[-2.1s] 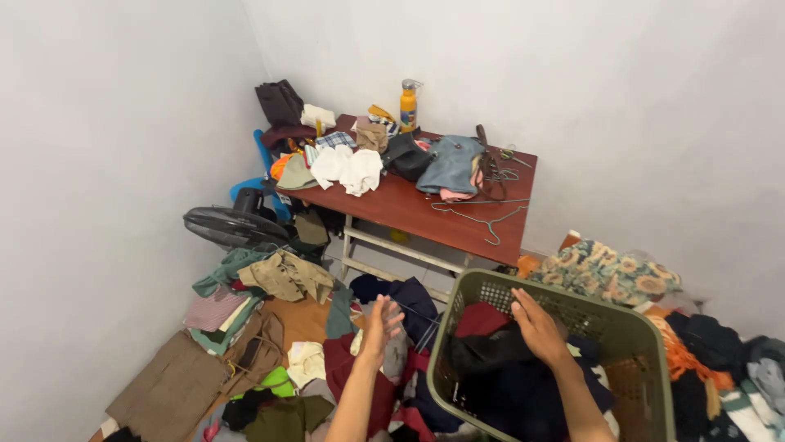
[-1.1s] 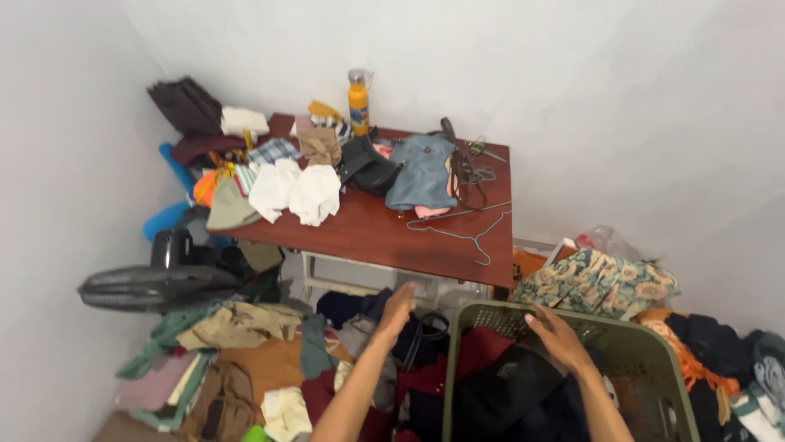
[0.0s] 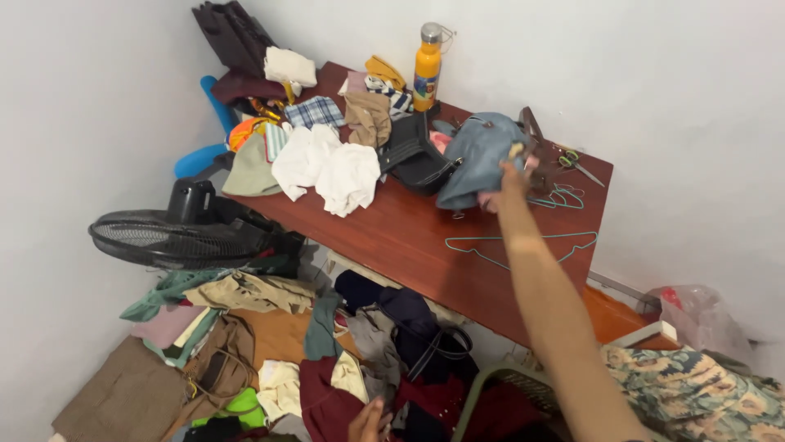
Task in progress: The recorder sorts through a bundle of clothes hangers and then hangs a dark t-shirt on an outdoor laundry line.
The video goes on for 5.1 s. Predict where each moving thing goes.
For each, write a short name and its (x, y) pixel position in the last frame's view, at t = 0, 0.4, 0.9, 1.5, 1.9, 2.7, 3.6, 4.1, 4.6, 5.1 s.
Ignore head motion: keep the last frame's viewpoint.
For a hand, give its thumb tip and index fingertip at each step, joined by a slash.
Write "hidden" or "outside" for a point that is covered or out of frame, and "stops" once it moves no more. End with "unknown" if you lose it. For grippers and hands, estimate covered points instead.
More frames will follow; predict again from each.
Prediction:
blue and pink bags: (486, 160) (474, 82) (361, 157) (372, 157) stops
bundle of wire hangers: (525, 249) (525, 249) (525, 249) (525, 249) (517, 275) (504, 320) (451, 300) (446, 297) (437, 304) (432, 408)
teal wire hanger: hidden hidden hidden (508, 166) (508, 166) (508, 166) (505, 161) (531, 209) (543, 243) (548, 246)
teal wire hanger: hidden hidden hidden hidden hidden hidden hidden (516, 238) (517, 265) (527, 267)
left hand: (386, 384)/(389, 384) (346, 366)/(358, 358) (328, 407)/(346, 379) (381, 382)/(393, 384) (432, 384)/(438, 385) (512, 274)/(502, 281) (460, 262)/(454, 272) (454, 263)/(448, 267) (444, 286)/(441, 289) (415, 381)/(431, 369)
right hand: (500, 161)/(514, 160) (457, 20)/outside (342, 153)/(361, 107) (524, 304)/(540, 300) (531, 322)/(536, 319) (535, 258)/(520, 263) (523, 190)/(533, 188) (541, 252)/(549, 251) (525, 250)/(534, 248) (498, 200)/(502, 207)

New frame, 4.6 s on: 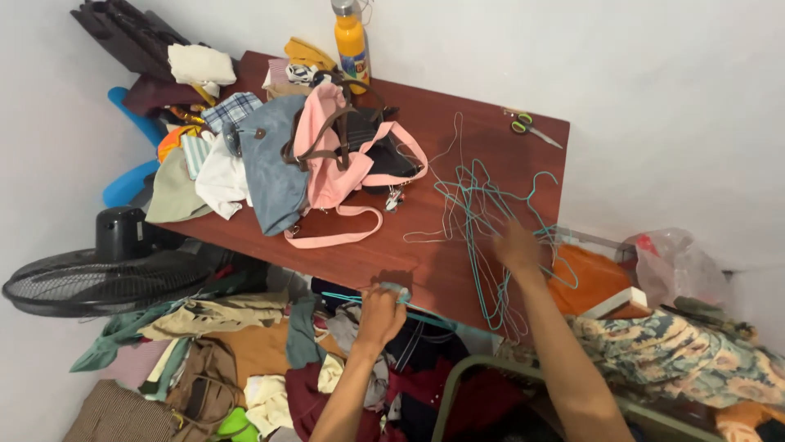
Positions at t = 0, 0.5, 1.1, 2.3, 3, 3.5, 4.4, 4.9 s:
bundle of wire hangers: (405, 307) outside outside outside outside hidden outside outside
white wire hanger: hidden (466, 190) (526, 253) outside outside hidden hidden hidden
left hand: (403, 294)/(401, 296) (379, 415)/(395, 399) outside outside outside outside outside unknown
right hand: (491, 234)/(502, 229) (453, 184)/(459, 189) (571, 154)/(583, 177) outside outside outside (447, 435)/(443, 428) (514, 231)/(516, 222)

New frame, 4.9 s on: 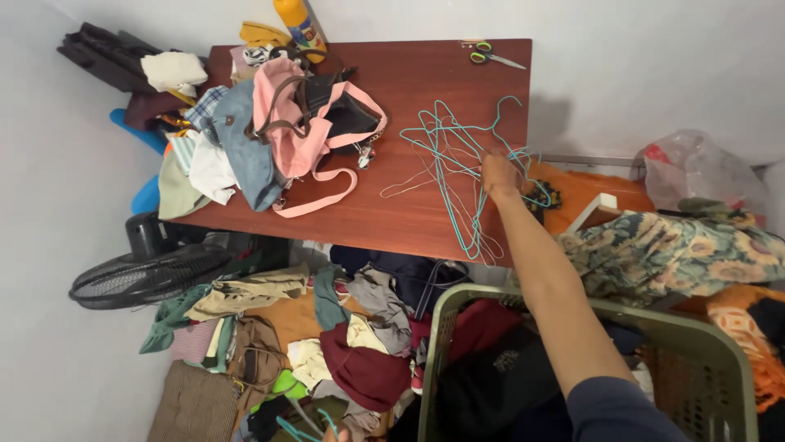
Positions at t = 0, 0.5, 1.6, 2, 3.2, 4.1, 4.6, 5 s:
bundle of wire hangers: (319, 421) (301, 409) outside outside outside outside outside outside
white wire hanger: (435, 174) (431, 187) outside hidden hidden hidden hidden hidden
pair of white wire hangers: hidden hidden hidden hidden (470, 219) (438, 140) (257, 242) (223, 411)
right hand: (482, 163)/(483, 154) (488, 137)/(503, 135) outside/(239, 441) outside (453, 313)/(465, 287) (480, 154)/(488, 164) (441, 269)/(424, 263) outside

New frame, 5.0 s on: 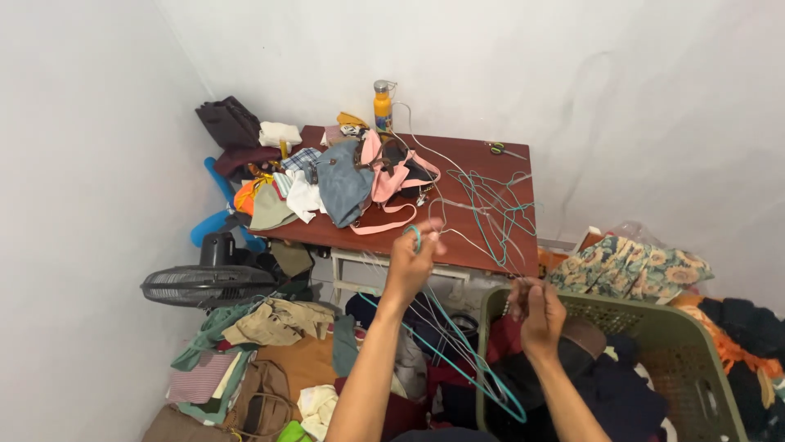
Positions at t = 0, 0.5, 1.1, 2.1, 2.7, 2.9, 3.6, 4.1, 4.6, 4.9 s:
bundle of wire hangers: (448, 338) (322, 263) (319, 264) (389, 283) (386, 306) (368, 338) (386, 341) (410, 340) (408, 310) (430, 273)
pair of white wire hangers: (460, 209) (504, 224) (416, 271) (401, 273) (483, 237) (464, 259) (408, 331) hidden hidden hidden
left hand: (432, 234)/(437, 225) (400, 241)/(395, 236) (383, 229)/(381, 219) (399, 211)/(400, 210) (347, 204)/(369, 219) (401, 217)/(418, 242) (396, 225)/(394, 255) (423, 242)/(438, 247) (440, 256)/(446, 256) (447, 249)/(454, 252)
right hand: (539, 283)/(522, 278) (570, 239)/(564, 212) (449, 301)/(450, 305) (424, 317)/(437, 323) (515, 295)/(521, 265) (512, 316)/(507, 299) (494, 304)/(482, 289) (423, 337)/(413, 322) (436, 355)/(430, 327) (438, 352)/(447, 316)

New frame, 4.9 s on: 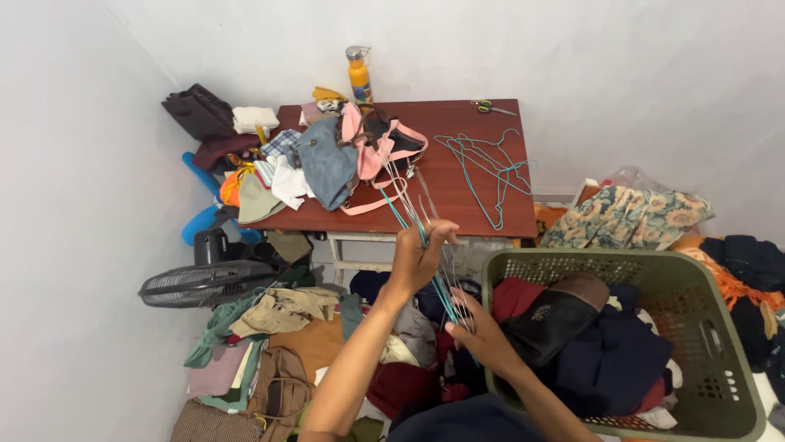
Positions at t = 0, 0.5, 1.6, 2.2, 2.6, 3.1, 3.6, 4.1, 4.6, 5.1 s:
bundle of wire hangers: (432, 252) (465, 296) (481, 277) (457, 329) (438, 334) (417, 297) (437, 312) (403, 322) (404, 345) (436, 319)
teal wire hanger: (486, 156) (486, 156) (486, 156) (486, 156) (486, 156) (492, 156) (501, 94) (480, 187) (460, 301) (465, 309)
left hand: (446, 227)/(455, 228) (389, 207)/(414, 234) (433, 185)/(452, 212) (414, 265)/(428, 291) (416, 289)/(429, 310) (406, 290)/(412, 287) (391, 272)/(396, 263) (348, 238)/(366, 222) (370, 251)/(400, 244) (368, 253)/(381, 249)
right hand: (448, 329)/(453, 291) (541, 249)/(526, 242) (550, 212)/(551, 207) (493, 302)/(483, 292) (508, 235)/(508, 223) (514, 199)/(517, 195) (541, 144)/(539, 153) (573, 151)/(571, 165) (516, 224)/(536, 235) (491, 236)/(501, 241)

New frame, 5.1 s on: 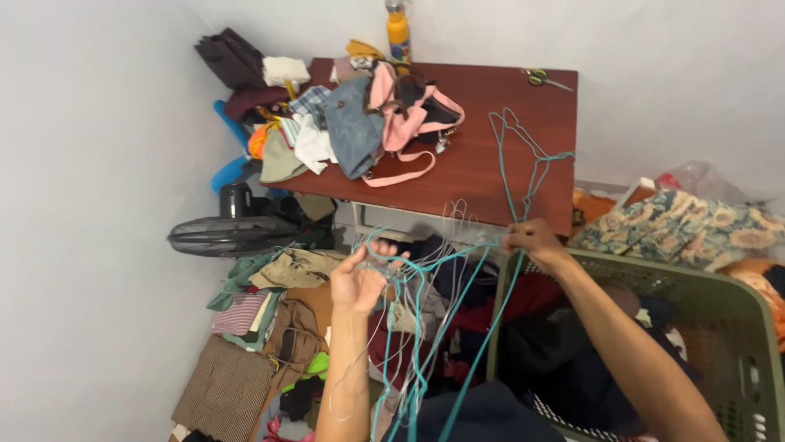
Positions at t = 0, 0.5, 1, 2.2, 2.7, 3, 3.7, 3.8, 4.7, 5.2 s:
bundle of wire hangers: (423, 325) (427, 319) (390, 333) (381, 310) (400, 331) (400, 327) (439, 310) (441, 310) (472, 297) (500, 304)
teal wire hanger: (460, 313) (458, 280) hidden hidden hidden hidden hidden hidden hidden hidden
teal wire hanger: (518, 166) (518, 166) (520, 160) (595, 31) (470, 270) (458, 286) (461, 297) (459, 305) hidden hidden
pale teal wire hanger: (525, 157) (525, 157) (525, 157) (525, 157) (525, 157) (525, 157) (525, 157) (525, 157) (525, 157) (544, 169)
left hand: (362, 246)/(376, 244) (371, 270)/(382, 272) (337, 313)/(354, 301) (303, 235)/(330, 214) (340, 223)/(376, 210) (344, 229)/(382, 228) (398, 266)/(407, 281) (395, 268)/(405, 281) (410, 306)/(414, 310) (437, 311)/(438, 313)
right hand: (504, 237)/(513, 244) (523, 221)/(523, 230) (525, 204)/(531, 209) (706, 54)/(693, 89) (517, 132)/(555, 153) (484, 159)/(522, 170) (495, 186)/(501, 204) (509, 193)/(503, 204) (532, 201)/(551, 201) (562, 205)/(567, 203)

